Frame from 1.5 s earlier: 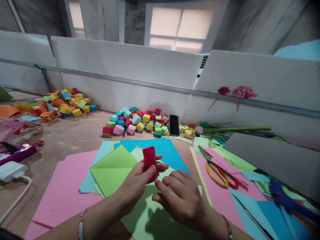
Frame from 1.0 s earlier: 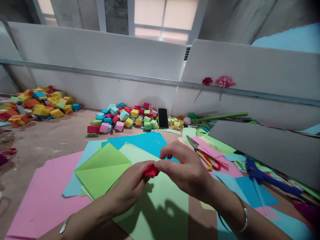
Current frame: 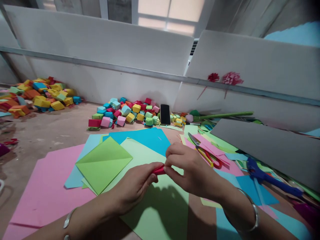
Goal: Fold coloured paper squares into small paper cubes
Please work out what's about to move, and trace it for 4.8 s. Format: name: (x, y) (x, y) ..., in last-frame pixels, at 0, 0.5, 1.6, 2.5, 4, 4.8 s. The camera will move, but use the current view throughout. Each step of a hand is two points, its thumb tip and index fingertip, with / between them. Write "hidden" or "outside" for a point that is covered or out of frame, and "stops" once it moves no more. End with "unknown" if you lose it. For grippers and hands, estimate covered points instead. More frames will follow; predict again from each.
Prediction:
red folded paper: (158, 171) (158, 168) (158, 186) stops
left hand: (157, 174)/(166, 171) (158, 168)/(164, 172) (149, 178)/(153, 183) (149, 185)/(147, 194) (153, 190)/(147, 187) (149, 192)/(142, 193)
right hand: (167, 162)/(171, 174) (165, 157)/(164, 164) (174, 174)/(175, 181) (173, 186)/(168, 183) (161, 208)/(152, 196) (180, 190)/(173, 186)

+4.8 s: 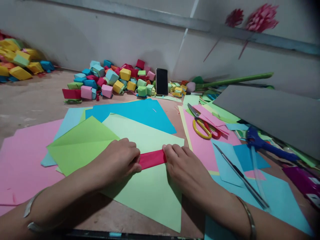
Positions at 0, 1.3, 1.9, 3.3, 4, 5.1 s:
red folded paper: (151, 159) (155, 175) (142, 163) (144, 154) (147, 158) (149, 149)
left hand: (141, 164)/(134, 166) (142, 143)/(140, 147) (134, 173)/(154, 151) (149, 166)/(146, 133) (140, 154)/(141, 135) (140, 161)/(145, 164)
right hand: (174, 161)/(167, 158) (166, 154)/(165, 162) (164, 163)/(156, 161) (155, 181)/(142, 182) (160, 163)/(162, 167) (159, 160)/(159, 165)

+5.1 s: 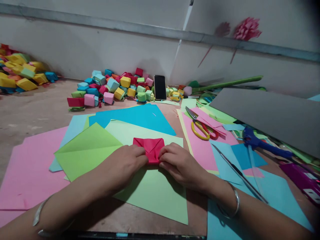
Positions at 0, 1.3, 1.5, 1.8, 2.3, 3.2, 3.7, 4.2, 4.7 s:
red folded paper: (150, 151) (150, 147) (152, 145) (156, 143) (153, 147) (155, 155) (148, 147) (149, 151) (142, 160)
left hand: (142, 163)/(147, 166) (144, 149)/(138, 129) (145, 148)/(140, 127) (150, 143)/(143, 131) (152, 149)/(148, 144) (143, 153)/(148, 146) (151, 148)/(156, 137) (146, 155)/(156, 144) (156, 179)/(153, 167)
right hand: (160, 162)/(161, 166) (162, 150)/(163, 146) (165, 147)/(163, 149) (168, 147)/(169, 150) (166, 152)/(176, 152) (166, 154)/(158, 149) (162, 162)/(152, 154) (173, 158)/(158, 154) (152, 135)/(163, 149)

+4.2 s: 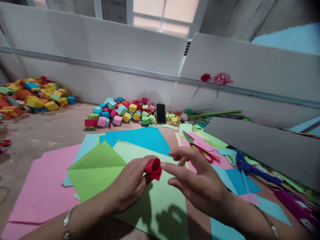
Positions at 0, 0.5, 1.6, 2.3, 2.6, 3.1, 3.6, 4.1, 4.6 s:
red folded paper: (154, 169) (151, 174) (151, 158) (150, 161) (151, 160) (151, 163) (145, 179) (144, 171) (145, 179)
left hand: (151, 173)/(159, 163) (161, 189)/(158, 182) (150, 162)/(156, 161) (149, 163)/(155, 162) (148, 163)/(156, 159) (149, 165)/(152, 166) (149, 163)/(148, 171) (146, 158)/(144, 164) (145, 160)/(144, 164)
right hand: (173, 175)/(162, 169) (159, 154)/(166, 166) (152, 161)/(161, 160) (163, 157)/(160, 166) (159, 158)/(166, 161) (154, 163)/(153, 156) (149, 165)/(153, 164) (155, 157)/(156, 163) (144, 165)/(154, 177)

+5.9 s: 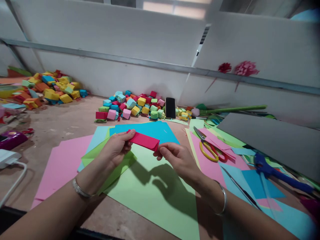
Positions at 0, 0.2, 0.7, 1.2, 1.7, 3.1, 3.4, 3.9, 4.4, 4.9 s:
red folded paper: (143, 140) (144, 140) (155, 151) (158, 154) (161, 156) (165, 173) (168, 173) (162, 170) (158, 170) (157, 171)
left hand: (138, 130)/(133, 134) (141, 131)/(135, 135) (159, 164)/(154, 160) (161, 169)/(158, 172) (161, 173)/(156, 176) (166, 175)/(157, 181) (172, 193)/(170, 160) (166, 161)/(167, 160) (155, 159)/(154, 157) (153, 162)/(150, 162)
right hand: (159, 147)/(156, 153) (158, 147)/(156, 152) (169, 138)/(166, 140) (158, 156)/(159, 156) (170, 145)/(175, 148) (171, 165)/(172, 169) (177, 161)/(176, 168) (179, 165)/(178, 162) (176, 174)/(173, 179) (176, 178)/(169, 181)

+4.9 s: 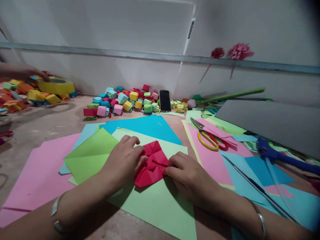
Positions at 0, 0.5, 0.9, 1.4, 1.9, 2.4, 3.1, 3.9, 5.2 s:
red folded paper: (150, 165) (152, 164) (155, 162) (151, 160) (156, 155) (159, 159) (157, 158) (155, 158) (159, 172)
left hand: (146, 155)/(143, 156) (153, 174)/(147, 157) (146, 162)/(148, 148) (125, 157)/(129, 167) (147, 167)/(145, 168) (148, 160)/(147, 162) (147, 162)/(145, 165) (128, 181)/(130, 184) (148, 183)/(148, 171)
right hand: (172, 170)/(165, 175) (176, 167)/(165, 159) (180, 166)/(178, 168) (178, 168)/(178, 171) (174, 165)/(177, 166) (170, 162)/(170, 160) (165, 169)/(166, 172) (190, 177)/(190, 185) (172, 182)/(172, 176)

